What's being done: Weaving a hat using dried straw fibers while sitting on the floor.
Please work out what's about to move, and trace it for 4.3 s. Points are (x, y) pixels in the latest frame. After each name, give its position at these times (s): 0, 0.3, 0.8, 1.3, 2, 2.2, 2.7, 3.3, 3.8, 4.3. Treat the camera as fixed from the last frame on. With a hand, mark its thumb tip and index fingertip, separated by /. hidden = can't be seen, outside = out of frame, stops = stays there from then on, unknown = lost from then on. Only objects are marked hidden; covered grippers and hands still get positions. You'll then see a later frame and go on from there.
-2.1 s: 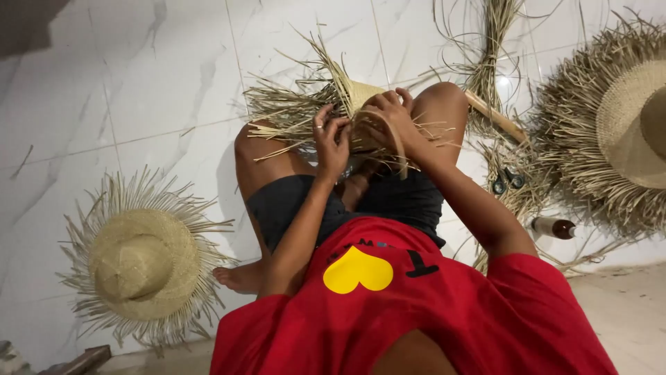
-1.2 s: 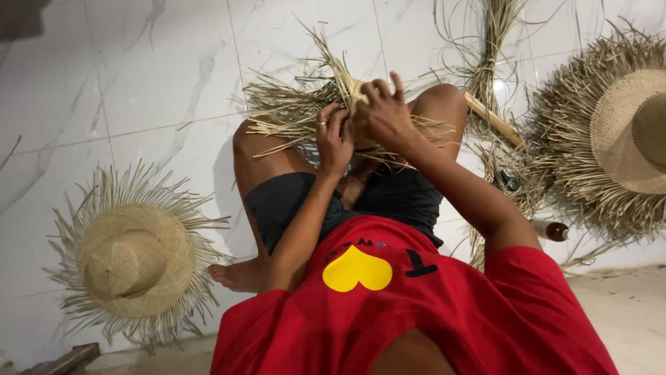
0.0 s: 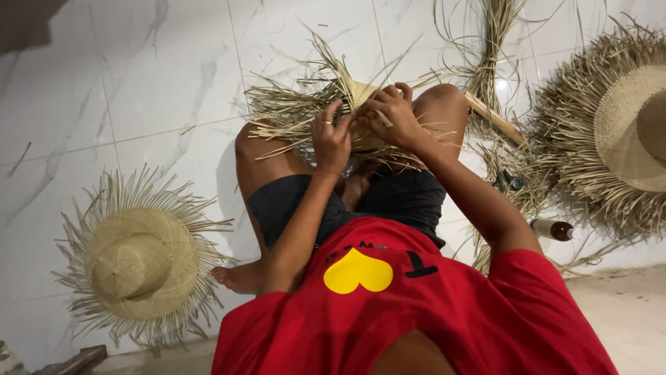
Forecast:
left hand: (355, 120)/(351, 119) (354, 118)/(352, 117) (354, 116)/(354, 116) (356, 119)/(354, 115) (352, 116)/(351, 116) (353, 114)/(350, 117) (351, 116)/(341, 106) (353, 117)/(352, 112) stops
right hand: (363, 120)/(366, 114) (379, 126)/(383, 120) (370, 129)/(365, 116) (362, 125)/(363, 120) (359, 112)/(366, 111) (358, 110)/(367, 110) (381, 97)/(387, 100) (407, 93)/(419, 75) (361, 117)/(366, 110) (359, 111)/(366, 111)

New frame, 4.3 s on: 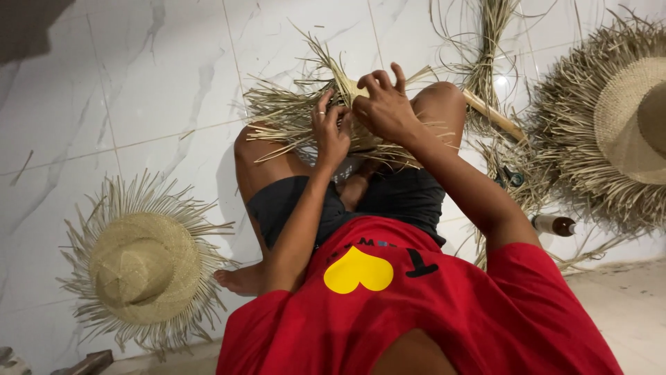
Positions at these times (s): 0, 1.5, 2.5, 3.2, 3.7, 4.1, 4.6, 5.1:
left hand: (352, 114)/(348, 116) (355, 113)/(350, 111) (348, 112)/(346, 96) (351, 107)/(351, 108) (346, 110)/(342, 98) (343, 111)/(333, 93) (345, 108)/(343, 94) (347, 105)/(347, 103)
right hand: (355, 111)/(362, 110) (356, 110)/(359, 104) (462, 62)/(458, 64) (357, 105)/(361, 98) (362, 96)/(369, 95) (466, 63)/(470, 68) (357, 96)/(361, 94) (355, 107)/(362, 103)

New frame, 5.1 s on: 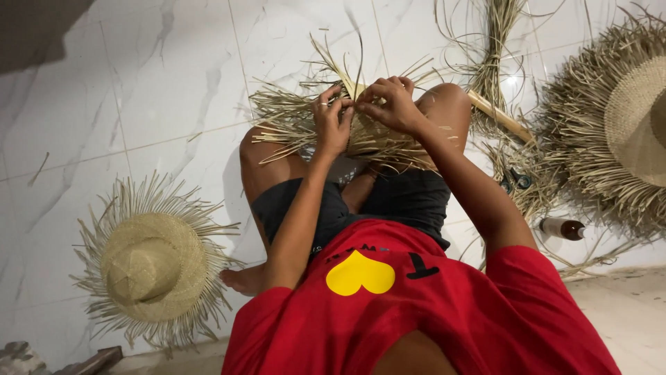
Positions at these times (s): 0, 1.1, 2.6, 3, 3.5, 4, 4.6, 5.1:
left hand: (352, 107)/(352, 104) (350, 105)/(344, 92) (350, 101)/(349, 101) (349, 102)/(338, 86) (353, 103)/(353, 100) (354, 103)/(352, 102) (349, 99)/(342, 86) (349, 100)/(348, 97)
right hand: (360, 109)/(366, 104) (391, 87)/(401, 79) (354, 97)/(367, 95) (453, 66)/(461, 75) (378, 91)/(377, 85) (360, 92)/(365, 91) (376, 90)/(382, 78) (425, 60)/(424, 59)

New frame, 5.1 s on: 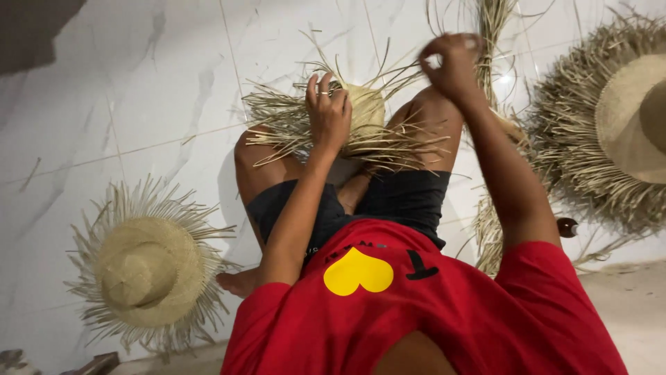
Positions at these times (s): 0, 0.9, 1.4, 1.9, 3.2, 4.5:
left hand: (347, 100)/(346, 97) (347, 100)/(349, 99) (347, 96)/(338, 84) (350, 95)/(349, 95) (344, 94)/(342, 88) (347, 89)/(339, 85)
right hand: (423, 59)/(421, 59) (353, 91)/(362, 92) (448, 61)/(453, 68) (365, 90)/(361, 81) (467, 57)/(469, 63) (406, 66)/(407, 73)

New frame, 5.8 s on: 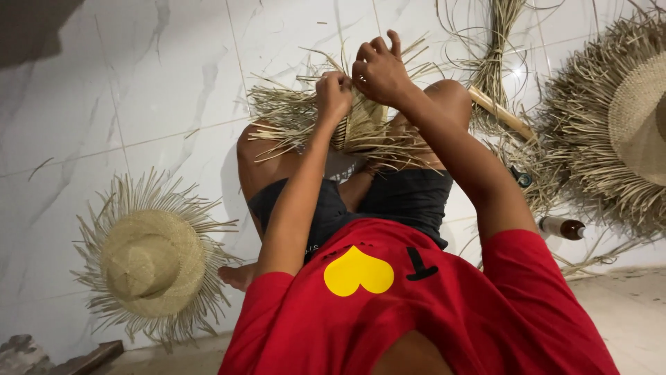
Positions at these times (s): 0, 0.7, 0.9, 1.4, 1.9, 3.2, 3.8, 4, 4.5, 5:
partly woven straw hat: (354, 116) (350, 114) (347, 110) (342, 121) (340, 120) (339, 117) (340, 116) (340, 114) (346, 109) (336, 112)
left hand: (344, 87)/(348, 87) (344, 82)/(336, 78) (341, 81)/(337, 78) (348, 83)/(343, 79) (331, 78)/(330, 75) (312, 100)/(314, 102) (335, 84)/(337, 82) (339, 81)/(340, 84) (340, 92)/(331, 95) (289, 89)/(281, 77)
right hand: (353, 78)/(361, 76) (491, 46)/(492, 44) (408, 102)/(389, 69) (333, 113)/(349, 102) (344, 90)/(345, 81) stops

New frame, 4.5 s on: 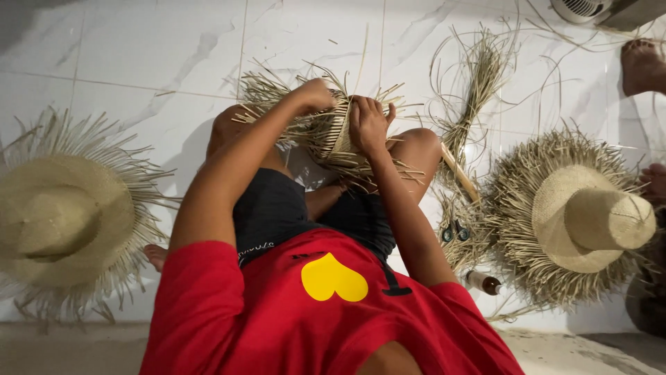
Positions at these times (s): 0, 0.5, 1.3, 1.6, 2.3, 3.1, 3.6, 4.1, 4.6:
partly woven straw hat: (337, 125) (335, 124) (346, 131) (348, 130) (333, 134) (321, 144) (326, 142) (324, 138) (328, 137)
left hand: (333, 108)/(323, 107) (298, 86)/(293, 72) (354, 89)/(334, 87) (353, 91)/(341, 102) (330, 133)/(328, 114) (321, 153)/(314, 145) (319, 139)/(323, 134) (236, 152)/(228, 132) (318, 136)/(320, 135)
right hand: (354, 105)/(351, 102) (353, 105)/(351, 99) (359, 107)/(364, 111) (378, 131)/(376, 112) (363, 137)/(364, 138) (333, 146)/(336, 129) stops

